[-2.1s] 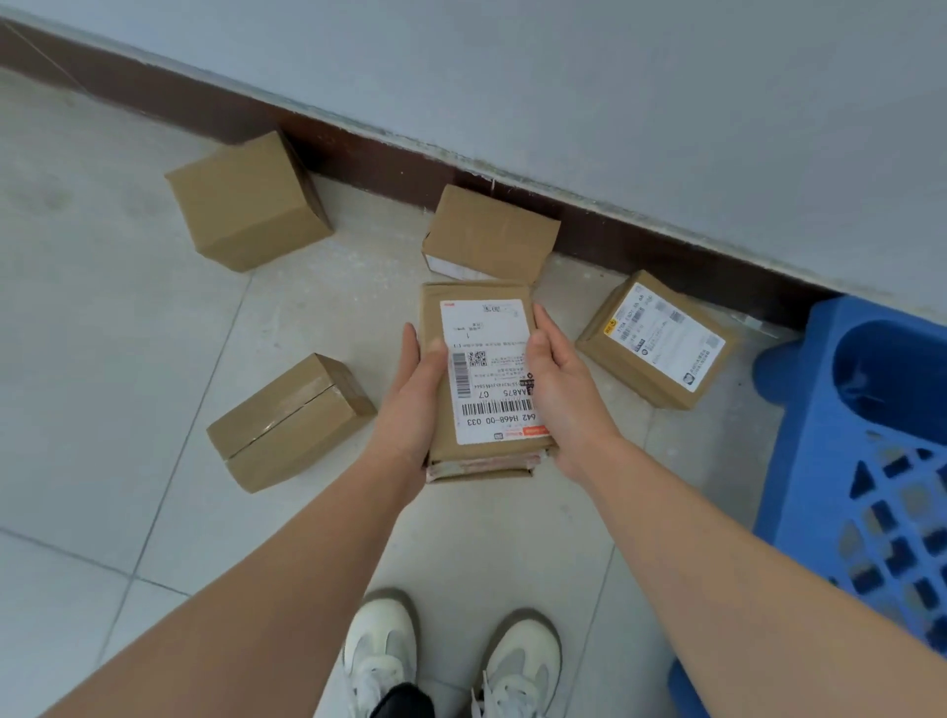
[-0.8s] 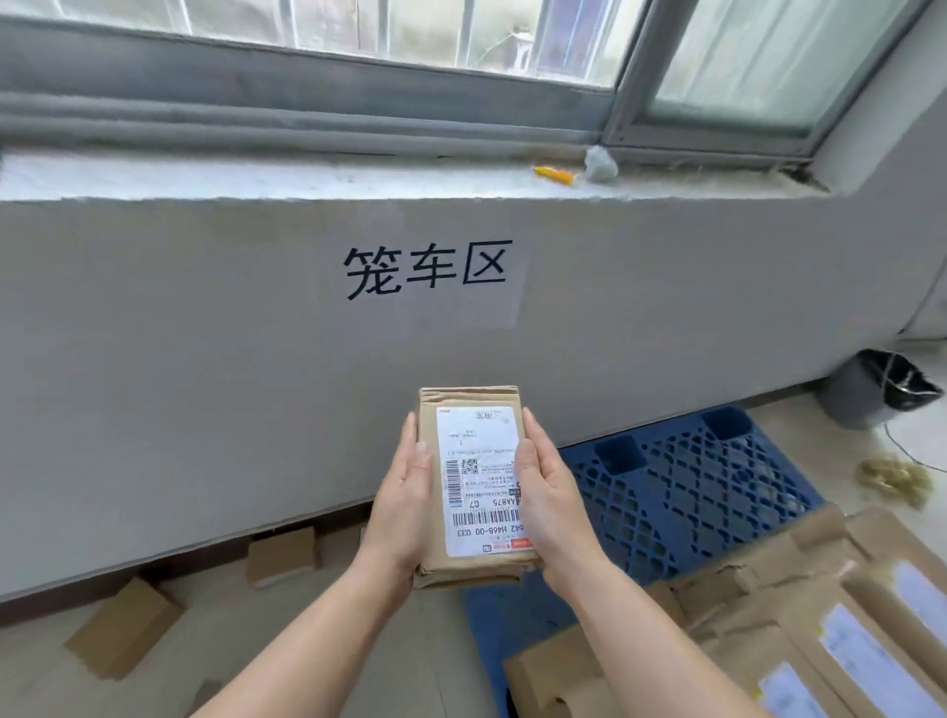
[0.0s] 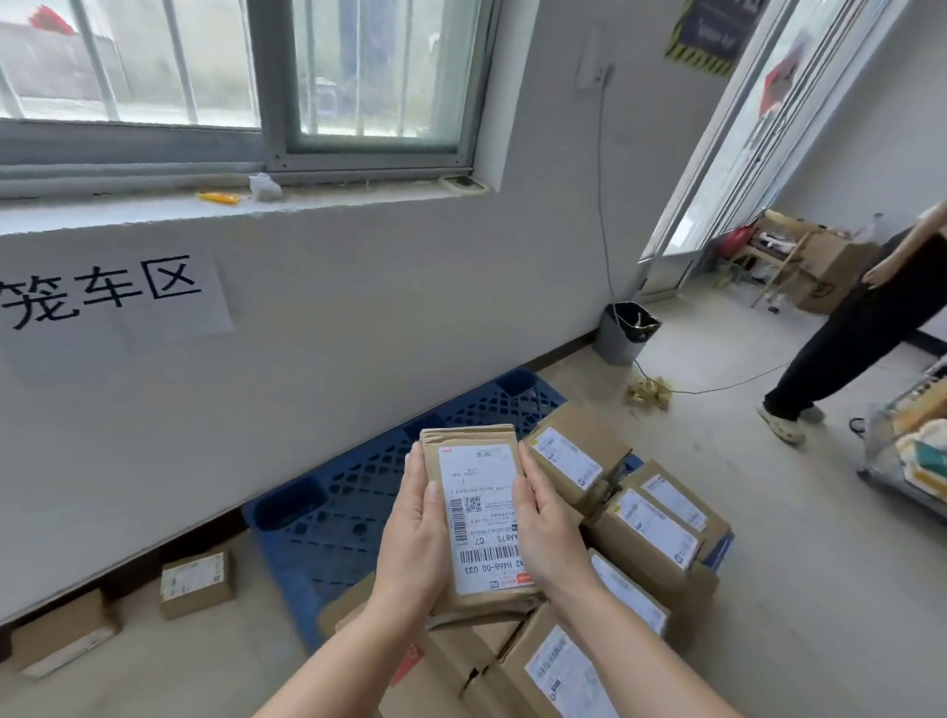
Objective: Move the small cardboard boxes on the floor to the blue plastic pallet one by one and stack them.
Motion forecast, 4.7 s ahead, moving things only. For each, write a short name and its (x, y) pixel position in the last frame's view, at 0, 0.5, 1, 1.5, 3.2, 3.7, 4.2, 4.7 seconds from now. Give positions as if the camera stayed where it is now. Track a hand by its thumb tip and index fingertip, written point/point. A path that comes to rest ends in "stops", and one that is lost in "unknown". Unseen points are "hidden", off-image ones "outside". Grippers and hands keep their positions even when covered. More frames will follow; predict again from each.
worn cardboard box with red-marked label: (478, 518) (585, 492) (653, 448) (637, 412) (596, 427) stops
left hand: (431, 476)/(416, 430) (553, 446)/(544, 406) (624, 413)/(607, 387) (619, 401)/(606, 382) (589, 405)/(576, 407) unknown
right hand: (517, 473)/(517, 436) (616, 455)/(614, 428) (676, 417)/(668, 398) (645, 385)/(629, 373) (612, 386)/(598, 382) (603, 373)/(585, 375) (522, 356)/(542, 374) (342, 413)/(371, 437)

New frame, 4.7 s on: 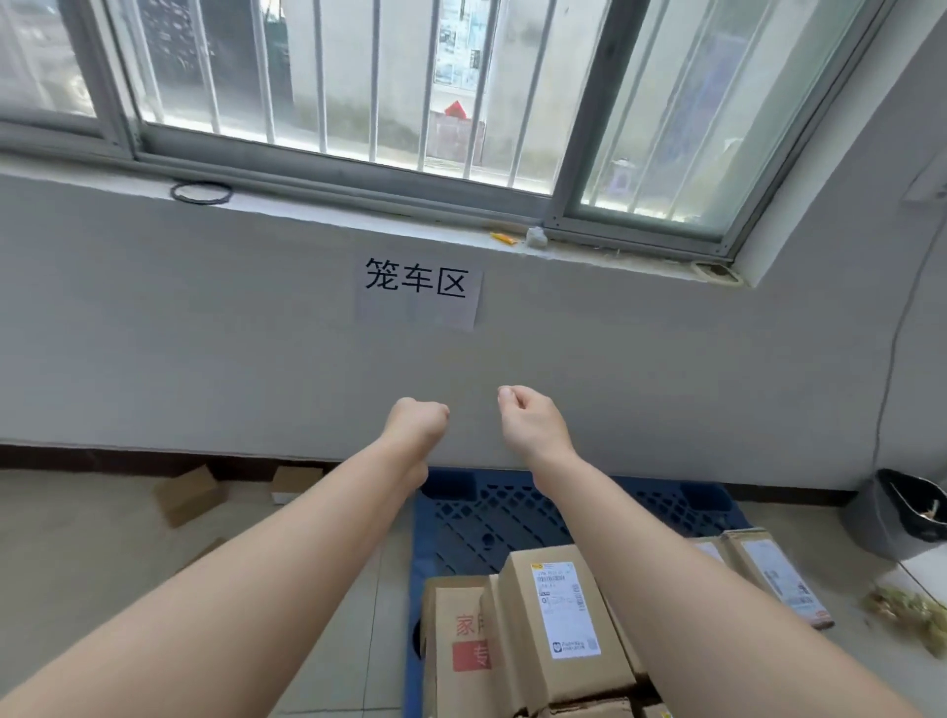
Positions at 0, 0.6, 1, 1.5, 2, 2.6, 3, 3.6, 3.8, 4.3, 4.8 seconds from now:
small cardboard box with yellow-cornered label: (371, 506) (371, 506) (371, 506) (371, 506) (371, 506) (371, 506) (362, 518) (370, 473) (378, 447) (413, 390) (468, 401)
left hand: (442, 415)/(413, 406) (292, 360)/(280, 363) (291, 366)/(282, 371) (332, 400)/(326, 416) (351, 468)/(356, 478) (358, 506)/(355, 514) (347, 510)/(350, 512) (352, 462)/(364, 451) (359, 430)/(361, 422) (386, 371)/(404, 364) (432, 373)/(459, 366)
right hand: (510, 393)/(521, 415) (356, 349)/(353, 364) (346, 349)/(344, 358) (381, 377)/(380, 398) (385, 434)/(382, 449) (378, 476)/(375, 486) (376, 496)/(377, 493) (389, 455)/(392, 451) (399, 428)/(399, 424) (439, 374)/(438, 368) (504, 381)/(498, 373)

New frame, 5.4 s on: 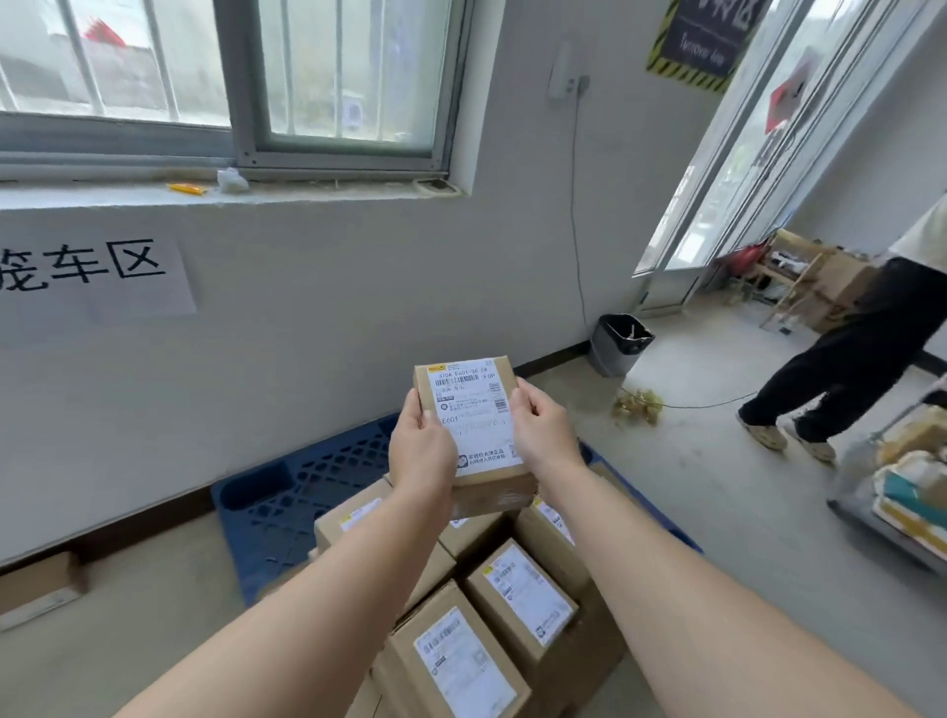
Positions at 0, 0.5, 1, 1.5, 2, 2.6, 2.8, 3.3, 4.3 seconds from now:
small cardboard box with yellow-cornered label: (473, 426) (611, 409) (663, 418) (648, 458) (616, 482) (612, 491) (616, 487) (613, 478) (613, 478)
left hand: (423, 410)/(443, 380) (559, 389)/(567, 369) (621, 412)/(604, 394) (612, 462)/(596, 444) (598, 483)/(577, 478) (601, 492)/(570, 477) (607, 485)/(582, 469) (594, 437)/(573, 429) (262, 480)/(231, 485)
right hand: (517, 385)/(498, 376) (645, 381)/(634, 369) (669, 397)/(655, 389) (651, 441)/(635, 433) (623, 464)/(611, 456) (620, 468)/(608, 462) (622, 458)/(610, 450) (607, 418)/(592, 424) (324, 435)/(346, 462)

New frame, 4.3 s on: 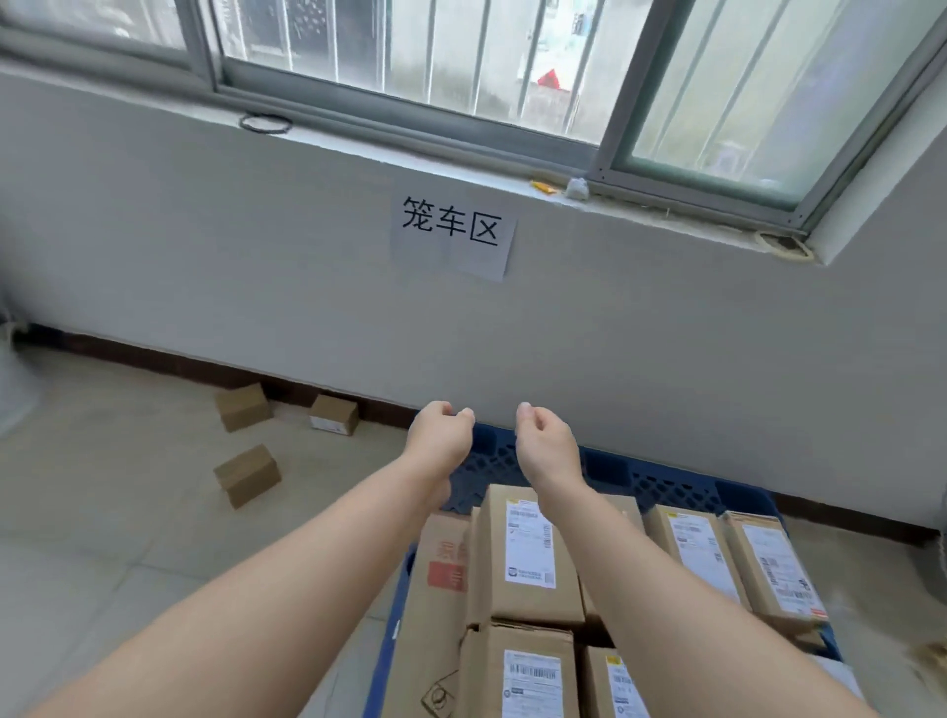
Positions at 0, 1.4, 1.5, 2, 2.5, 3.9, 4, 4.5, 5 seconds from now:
small taped cardboard box with white label: (247, 475) (247, 475) (247, 475) (247, 475) (247, 475) (306, 435) (313, 418) (357, 358) (409, 377)
left hand: (466, 409)/(447, 402) (150, 334)/(154, 345) (158, 327)/(161, 337) (195, 365)/(197, 370) (216, 434)/(223, 434) (281, 411)/(283, 403) (286, 395)/(290, 385) (322, 329)/(326, 318) (371, 342)/(380, 328)
right hand: (527, 405)/(531, 437) (211, 315)/(210, 332) (221, 312)/(217, 328) (244, 351)/(234, 365) (246, 429)/(238, 440) (317, 420)/(327, 417) (324, 403)/(334, 399) (369, 337)/(371, 340) (425, 358)/(428, 360)

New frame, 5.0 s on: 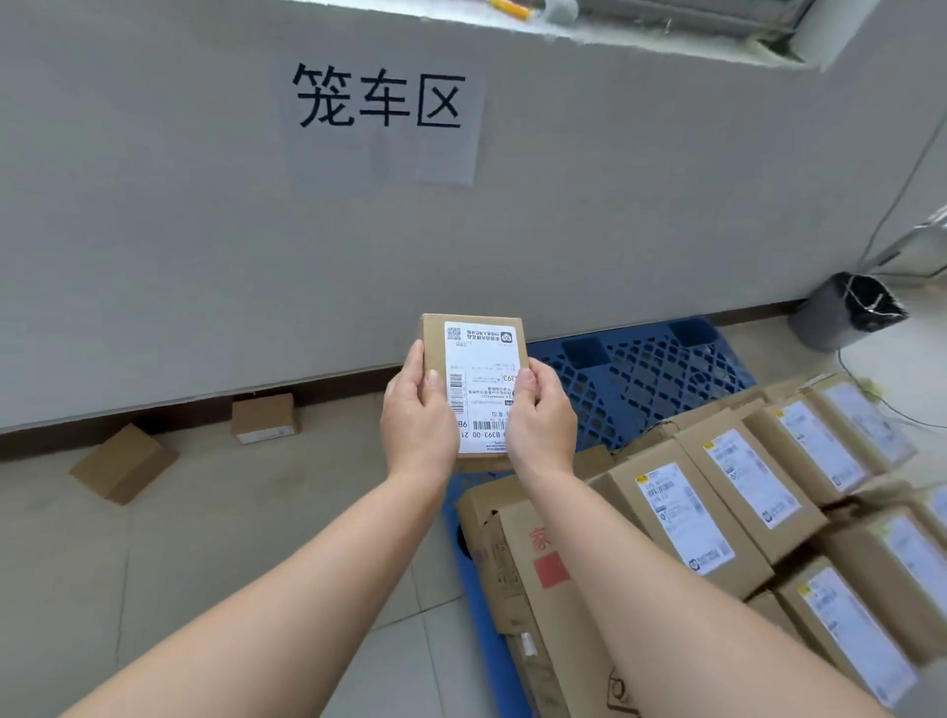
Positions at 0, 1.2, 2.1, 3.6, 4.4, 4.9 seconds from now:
small taped cardboard box with white label: (476, 388) (569, 568) (570, 586) hidden hidden hidden
left hand: (426, 371)/(416, 337) (536, 577)/(525, 537) (562, 582)/(543, 572) (250, 391)/(264, 391) (190, 374)/(199, 373) (228, 424)/(238, 428)
right hand: (527, 367)/(515, 361) (613, 553)/(602, 540) (601, 585)/(594, 577) (349, 370)/(353, 364) (252, 337)/(256, 354) (257, 402)/(257, 411)

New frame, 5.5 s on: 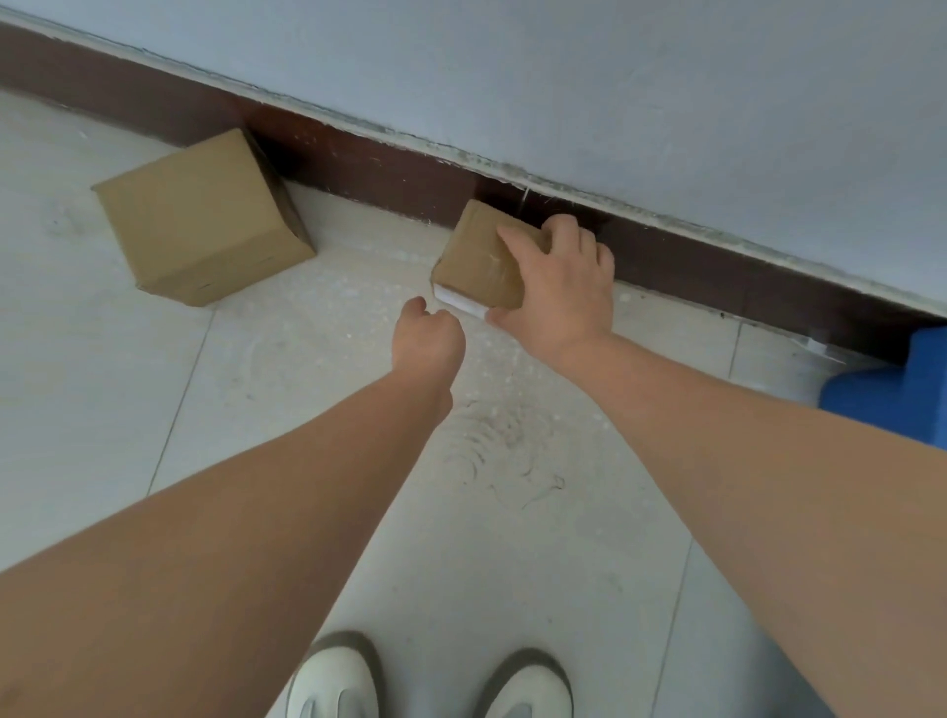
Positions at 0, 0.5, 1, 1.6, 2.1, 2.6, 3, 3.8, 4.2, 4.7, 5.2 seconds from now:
small cardboard box with blue-logo label: (503, 266) (456, 315) outside hidden hidden hidden hidden hidden hidden hidden hidden
left hand: (438, 325)/(416, 297) (378, 325)/(415, 320) unknown
right hand: (486, 308)/(507, 224) (518, 278)/(515, 285) unknown

